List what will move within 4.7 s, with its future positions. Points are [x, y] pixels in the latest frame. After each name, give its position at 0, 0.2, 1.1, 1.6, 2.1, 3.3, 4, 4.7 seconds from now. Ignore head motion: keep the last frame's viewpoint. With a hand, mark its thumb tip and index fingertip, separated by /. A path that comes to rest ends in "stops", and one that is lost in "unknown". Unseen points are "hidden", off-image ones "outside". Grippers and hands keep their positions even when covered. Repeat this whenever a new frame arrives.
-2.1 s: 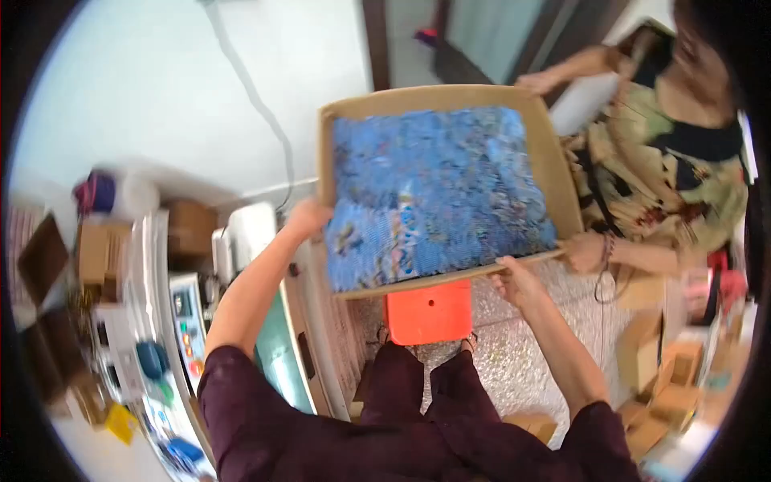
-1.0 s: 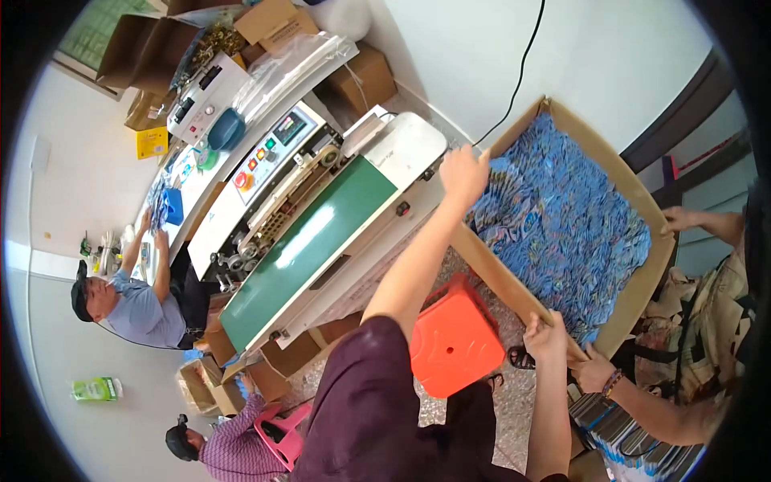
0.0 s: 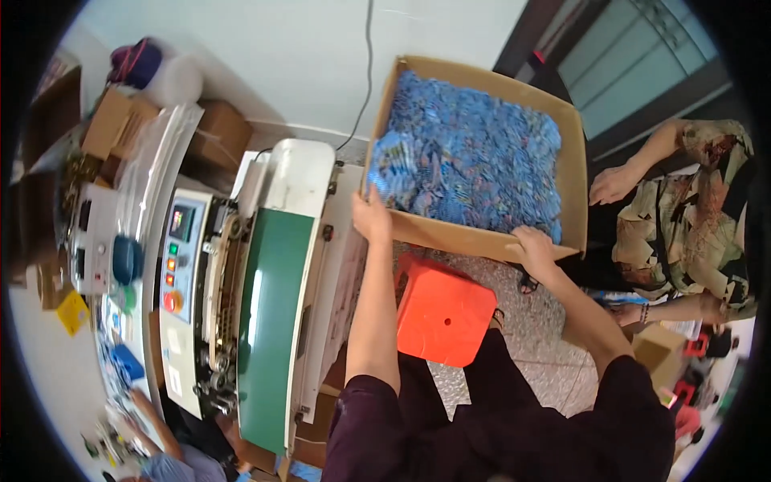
large cardboard box of blue packets: [472, 163] [477, 160] [470, 179] [474, 172] stops
left hand: [372, 184]/[362, 189] [369, 172]/[365, 180] [367, 205]/[347, 203] [410, 419]/[405, 412] [427, 365]/[425, 353] [435, 156]/[426, 149] [445, 152]/[440, 149] [454, 148]/[447, 143]
right hand: [512, 244]/[518, 236] [508, 243]/[518, 238] [509, 248]/[514, 237] [462, 159]/[456, 154] [460, 155]/[456, 153] [448, 154]/[442, 151] [439, 135]/[440, 142] [453, 139]/[457, 139]

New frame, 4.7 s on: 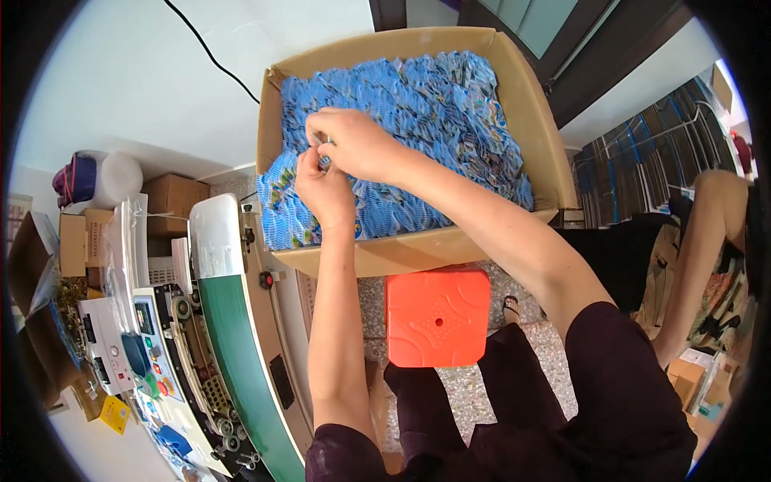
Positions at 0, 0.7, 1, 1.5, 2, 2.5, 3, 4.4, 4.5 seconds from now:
left hand: [339, 151]/[330, 148] [349, 197]/[334, 191] [352, 206]/[335, 197] [341, 222]/[334, 221] [339, 203]/[319, 204] [354, 206]/[315, 197] [464, 330]/[449, 311] [457, 333]/[437, 314] [459, 333]/[441, 314]
right hand: [323, 146]/[327, 143] [370, 192]/[363, 191] [321, 181]/[317, 156] [319, 191]/[314, 190] [379, 163]/[374, 150] [569, 273]/[565, 271] [484, 326]/[481, 327] [478, 317]/[474, 314] [485, 316]/[480, 313]

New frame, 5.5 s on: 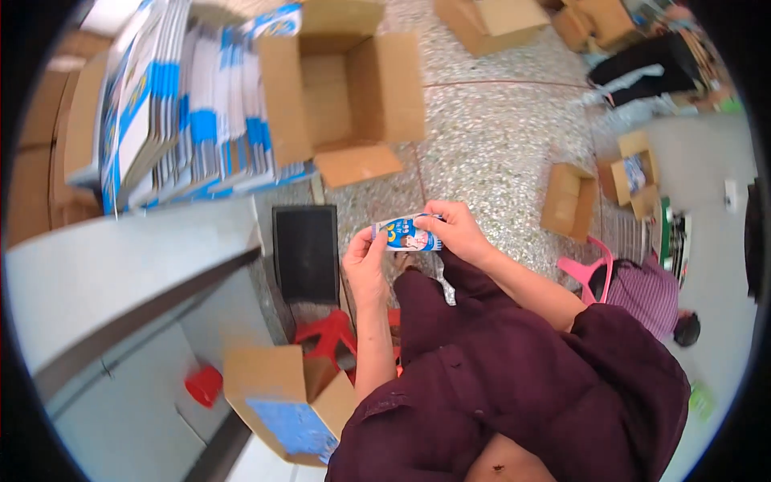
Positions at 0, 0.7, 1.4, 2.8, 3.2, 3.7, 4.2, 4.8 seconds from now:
single blue and white packet: [407, 234] [530, 228] [537, 249] hidden hidden hidden hidden hidden
left hand: [380, 233]/[381, 230] [534, 224]/[532, 231] [515, 223]/[506, 218] [579, 353]/[587, 348] [586, 371]/[597, 360] [568, 347]/[568, 344] [546, 348]/[544, 342] [539, 343]/[538, 339]
right hand: [417, 225]/[421, 229] [567, 257]/[557, 257] [555, 325]/[550, 326] [470, 357]/[471, 355] [497, 362]/[500, 361] [515, 374]/[516, 371] [490, 382]/[492, 379] [447, 382]/[447, 379]

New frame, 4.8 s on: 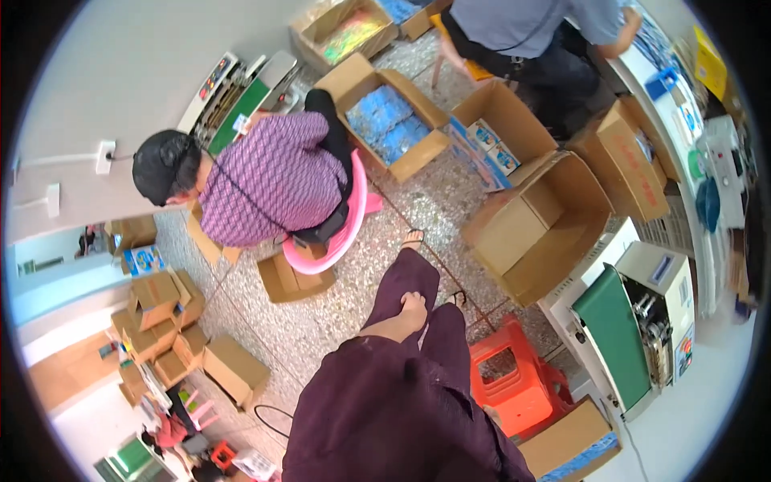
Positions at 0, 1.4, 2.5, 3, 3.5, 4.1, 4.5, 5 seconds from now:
left hand: [416, 320]/[415, 312] [379, 295]/[382, 294] [355, 276]/[355, 276] [296, 148]/[289, 140] [383, 287]/[383, 277] [417, 318]/[414, 313] [449, 286]/[441, 281] [471, 295]/[461, 290]
right hand: [484, 409]/[483, 407] [489, 327]/[488, 329] [502, 326]/[501, 326] [478, 339]/[476, 337] [445, 373]/[437, 376] [494, 408]/[495, 407] [523, 398]/[544, 394] [511, 394]/[532, 388]

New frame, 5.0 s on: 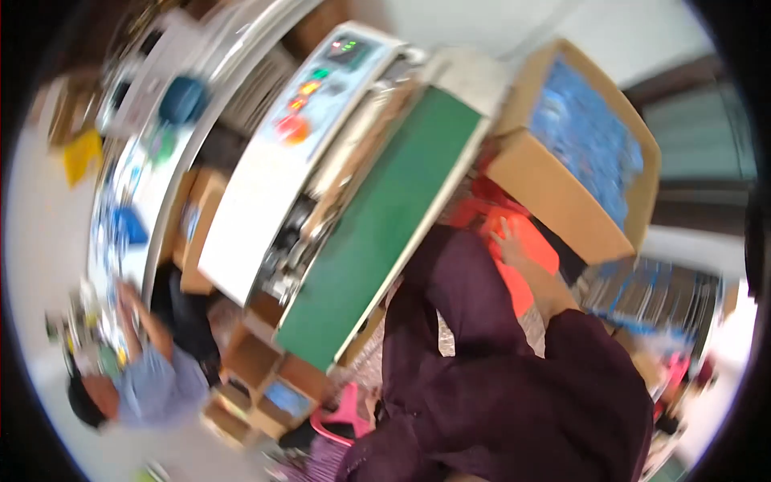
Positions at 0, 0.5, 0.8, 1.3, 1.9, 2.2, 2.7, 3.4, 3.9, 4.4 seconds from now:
stack of blue printed packets: hidden hidden hidden hidden [546, 141] [546, 141] [544, 137] [568, 149] [567, 147] [553, 141]
left hand: [376, 381]/[377, 381] [431, 342]/[436, 341] [421, 325]/[427, 323] [379, 322]/[381, 320] [392, 304]/[386, 305] [426, 292]/[418, 288] [483, 252]/[475, 247] [498, 245]/[484, 251] [503, 260]/[490, 247] [488, 269]/[474, 245]
right hand: [502, 261]/[492, 234] [535, 218]/[523, 205] [537, 190]/[529, 179] [581, 182]/[580, 179] [619, 184]/[619, 190] [580, 153]/[574, 146] [555, 154]/[550, 128] [574, 160]/[565, 133] [574, 158]/[562, 136] [565, 160]/[556, 137]

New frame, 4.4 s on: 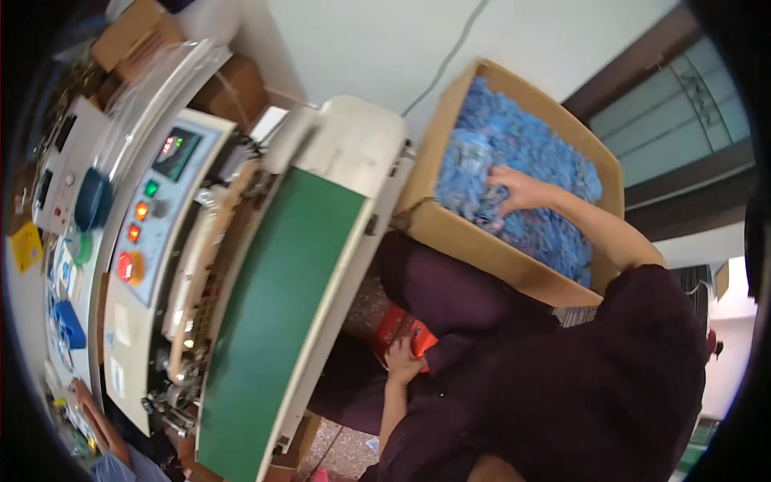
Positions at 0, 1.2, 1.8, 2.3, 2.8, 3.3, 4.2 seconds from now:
stack of blue printed packets: [484, 196] [476, 201] [460, 214] [480, 203] [510, 184] [458, 153] [367, 128]
left hand: [430, 357]/[410, 332] [733, 194]/[714, 114] [473, 141]/[463, 132] [473, 146]/[466, 144] [509, 202]/[484, 182] [443, 186]/[431, 168] [361, 150]/[341, 141]
right hand: [503, 216]/[488, 190] [487, 209]/[472, 185] [475, 218]/[457, 185] [492, 210]/[477, 191] [507, 202]/[494, 185] [462, 158]/[445, 143] [383, 151]/[354, 121]

